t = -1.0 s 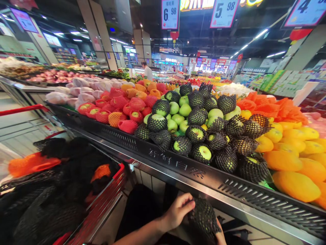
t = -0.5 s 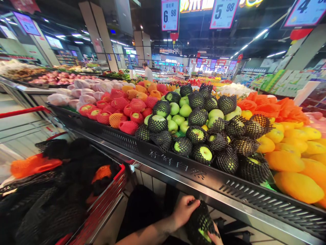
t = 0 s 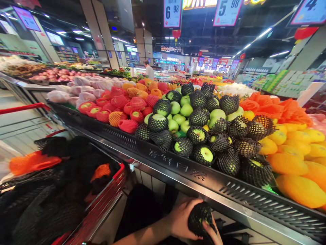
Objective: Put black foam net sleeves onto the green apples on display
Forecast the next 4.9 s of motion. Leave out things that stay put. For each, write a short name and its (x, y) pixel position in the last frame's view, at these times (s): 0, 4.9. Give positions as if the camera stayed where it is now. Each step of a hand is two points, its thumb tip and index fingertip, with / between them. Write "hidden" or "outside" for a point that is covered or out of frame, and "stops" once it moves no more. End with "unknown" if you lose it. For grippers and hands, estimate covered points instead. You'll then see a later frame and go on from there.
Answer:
green apple: (202, 222) outside
left hand: outside/(202, 201) (63, 228)/(59, 212)
right hand: (207, 221)/(203, 212) (203, 241)/(197, 236)

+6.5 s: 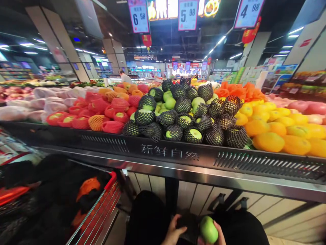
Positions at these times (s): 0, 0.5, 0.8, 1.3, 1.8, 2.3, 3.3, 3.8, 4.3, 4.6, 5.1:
green apple: (209, 230) (207, 228) (215, 231) (207, 234) (214, 229) (214, 227) (207, 233) (201, 240) (199, 234) (195, 229) (197, 231)
black foam net sleeve: (192, 228) (191, 225) (195, 233) (190, 239) (194, 221) (193, 219) (183, 224) (199, 237) (197, 233) (194, 228) (198, 231)
black foam net sleeve: (184, 223) (185, 227) (184, 217) (183, 230) (183, 239) (48, 202) hidden hidden hidden hidden hidden
left hand: (189, 227)/(186, 216) (186, 217)/(187, 220) (177, 211)/(178, 217) (183, 216)/(185, 216) outside/(180, 241) (63, 206)/(43, 193) (181, 213)/(183, 215) (197, 229)/(193, 220) (195, 227)/(190, 221) (192, 226)/(185, 216) (191, 228)/(191, 221)
right hand: (211, 221)/(205, 222) (212, 220)/(203, 220) (221, 222)/(208, 223) (212, 226)/(201, 224) (221, 220)/(209, 219) (220, 217)/(208, 216) (212, 228)/(199, 226) outside/(197, 226) (200, 241)/(200, 222) (210, 221)/(205, 232) (206, 227)/(205, 221)

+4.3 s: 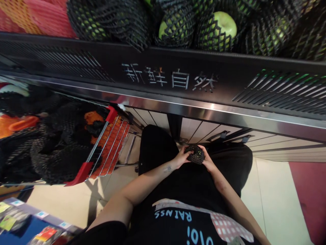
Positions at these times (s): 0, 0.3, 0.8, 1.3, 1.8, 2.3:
left hand: (194, 151)/(191, 148) (192, 150)/(187, 144) (191, 152)/(191, 147) (194, 154)/(192, 147) (194, 151)/(191, 149) (189, 146)/(187, 146)
right hand: (197, 159)/(199, 148) (209, 149)/(202, 154) (204, 153)/(204, 149) (205, 151)/(196, 149) (198, 158)/(199, 147) (198, 162)/(197, 149)

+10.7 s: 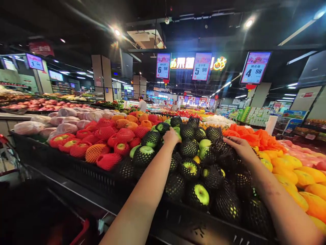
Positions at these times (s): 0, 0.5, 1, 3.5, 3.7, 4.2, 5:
green apple: (224, 154) (222, 156) (213, 167) (211, 145) (209, 146) (211, 149) (221, 140)
black foam net sleeve: (224, 154) (222, 156) (213, 167) (211, 145) (208, 146) (210, 149) (217, 137)
green apple: (176, 132) (170, 125) (208, 136) hidden hidden hidden hidden
left hand: (181, 143)/(172, 130) (178, 128)/(166, 122) (213, 135)/(204, 129) unknown
right hand: (221, 141)/(220, 143) (221, 142)/(221, 142) (218, 159)/(216, 154) (224, 140)/(222, 139) (217, 149)/(216, 140) (213, 158)/(215, 140) (214, 152)/(225, 128)

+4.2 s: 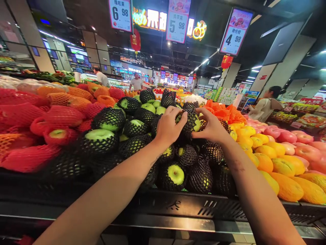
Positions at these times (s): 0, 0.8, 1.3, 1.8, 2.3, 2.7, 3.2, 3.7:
green apple: (187, 124) (198, 114) (193, 120) (195, 118) (197, 119) (195, 124) (153, 86) (148, 103)
black foam net sleeve: (186, 124) (195, 110) (191, 118) (192, 117) (194, 118) (192, 123) (153, 89) (148, 103)
left hand: (186, 113)/(185, 117) (180, 122)/(187, 101) (188, 132)/(192, 106) (191, 131)/(190, 104) (184, 132)/(181, 118) (187, 130)/(199, 102) (163, 100)/(145, 70) (156, 109)/(139, 92)
right hand: (190, 134)/(192, 114) (191, 127)/(204, 98) (192, 127)/(195, 107) (192, 124)/(196, 111) (192, 119)/(199, 109) (192, 127)/(190, 113) (200, 114)/(194, 106) (199, 115)/(194, 106)

